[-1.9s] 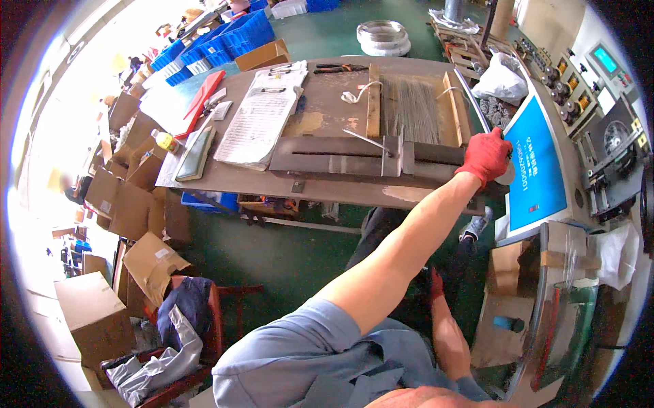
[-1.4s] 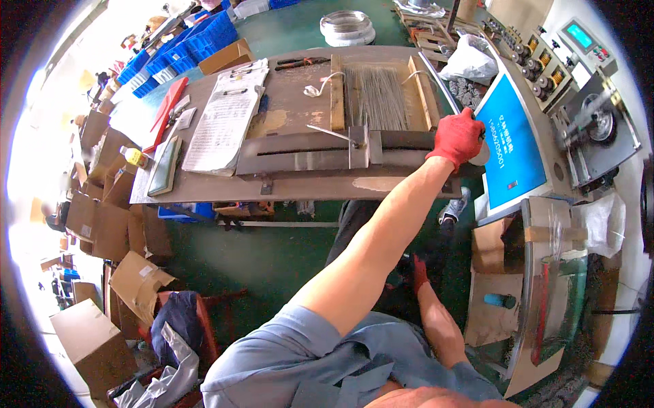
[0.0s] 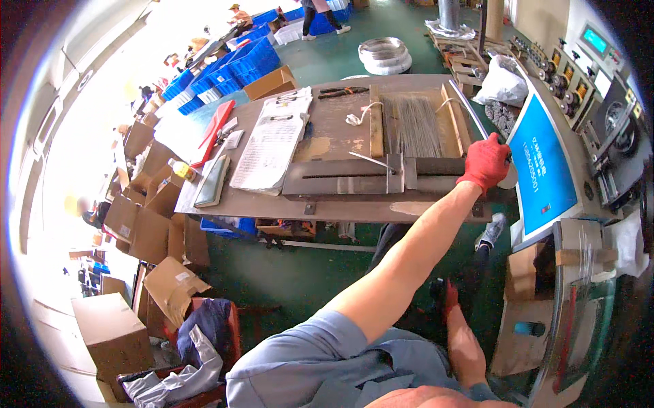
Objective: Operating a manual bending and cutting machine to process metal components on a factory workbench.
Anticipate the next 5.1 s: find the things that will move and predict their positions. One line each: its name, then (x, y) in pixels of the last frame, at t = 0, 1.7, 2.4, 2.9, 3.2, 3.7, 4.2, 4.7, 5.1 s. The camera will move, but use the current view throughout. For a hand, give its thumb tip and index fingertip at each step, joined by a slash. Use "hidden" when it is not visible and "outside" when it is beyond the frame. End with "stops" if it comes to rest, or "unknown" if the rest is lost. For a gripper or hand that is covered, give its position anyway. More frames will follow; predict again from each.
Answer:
left hand: (504, 164)/(503, 155) (514, 166)/(513, 160) (516, 170)/(514, 159) (487, 155)/(486, 143) (516, 161)/(515, 151) (505, 157)/(503, 148) (498, 158)/(497, 148) (512, 165)/(511, 157) (510, 164)/(509, 155)
right hand: (432, 293)/(443, 278) (449, 277)/(440, 279) (457, 283)/(451, 281) (430, 278)/(431, 274) (446, 287)/(442, 283) (440, 278)/(434, 277) (434, 278)/(431, 276) (442, 282)/(442, 276) (437, 288)/(442, 283)

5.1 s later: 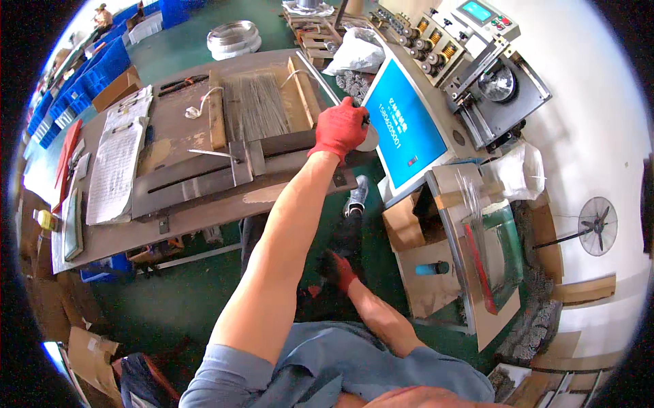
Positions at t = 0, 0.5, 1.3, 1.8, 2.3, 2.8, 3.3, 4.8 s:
left hand: (365, 126)/(363, 116) (360, 125)/(358, 117) (365, 125)/(364, 117) (383, 126)/(384, 118) (368, 126)/(368, 118) stops
right hand: (321, 264)/(324, 256) (334, 257)/(328, 255) (335, 261)/(332, 254) (348, 251)/(339, 254) (346, 251)/(336, 254) (343, 249)/(335, 253) (345, 248)/(336, 250) (341, 252)/(331, 252)

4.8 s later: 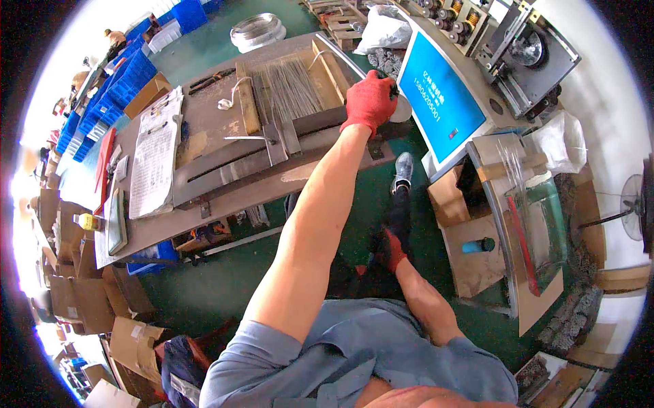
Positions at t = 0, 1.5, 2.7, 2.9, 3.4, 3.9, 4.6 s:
left hand: (396, 96)/(390, 88) (382, 98)/(380, 86) (383, 96)/(381, 87) (379, 96)/(378, 87) stops
right hand: (383, 230)/(374, 231) (483, 243)/(475, 236) (512, 229)/(503, 223) (515, 206)/(508, 198) (505, 177)/(504, 183) (501, 180)/(502, 183) (502, 177)/(523, 149)

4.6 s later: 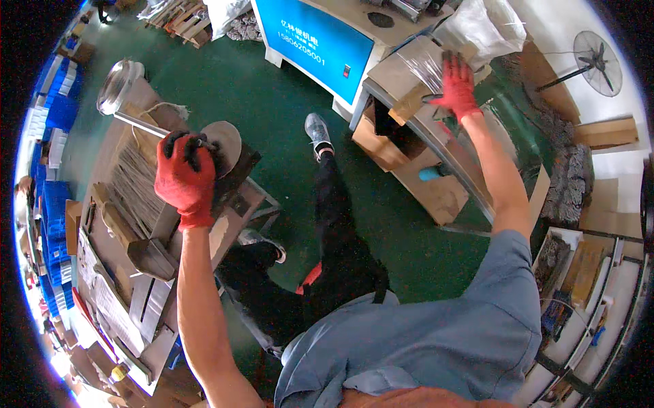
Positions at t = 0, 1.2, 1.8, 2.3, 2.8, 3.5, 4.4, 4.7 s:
bundle of thin metal wires: (456, 100) (520, 97) (548, 111) (548, 109) (555, 105) (552, 64) (78, 220) (68, 248)
left hand: (197, 147)/(194, 135) (197, 139)/(193, 130) (198, 138)/(193, 131) (196, 140)/(191, 132) (215, 134)/(206, 124) (365, 188)/(278, 120) (150, 212)/(142, 192) (135, 185)/(130, 170)
right hand: (426, 98)/(439, 55) (532, 52)/(531, 57) (564, 90)/(572, 95) (551, 99)/(558, 100) (564, 85)/(562, 84) unknown

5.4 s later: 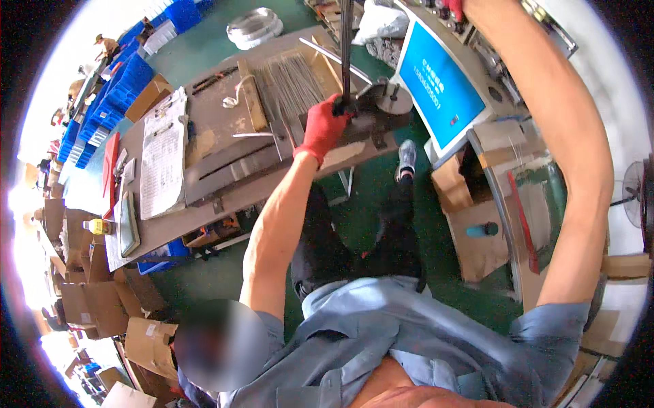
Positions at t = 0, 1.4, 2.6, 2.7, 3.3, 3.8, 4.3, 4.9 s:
bundle of thin metal wires: (346, 36) (351, 6) (345, 20) (339, 21) (327, 42) (358, 96) (379, 99) (382, 98)
left hand: (347, 110)/(347, 100) (343, 116)/(342, 107) (336, 101)/(337, 93) (333, 96)/(333, 88) (278, 91)/(280, 80) (284, 146)/(284, 135) (330, 122)/(322, 120) (338, 121)/(339, 114)

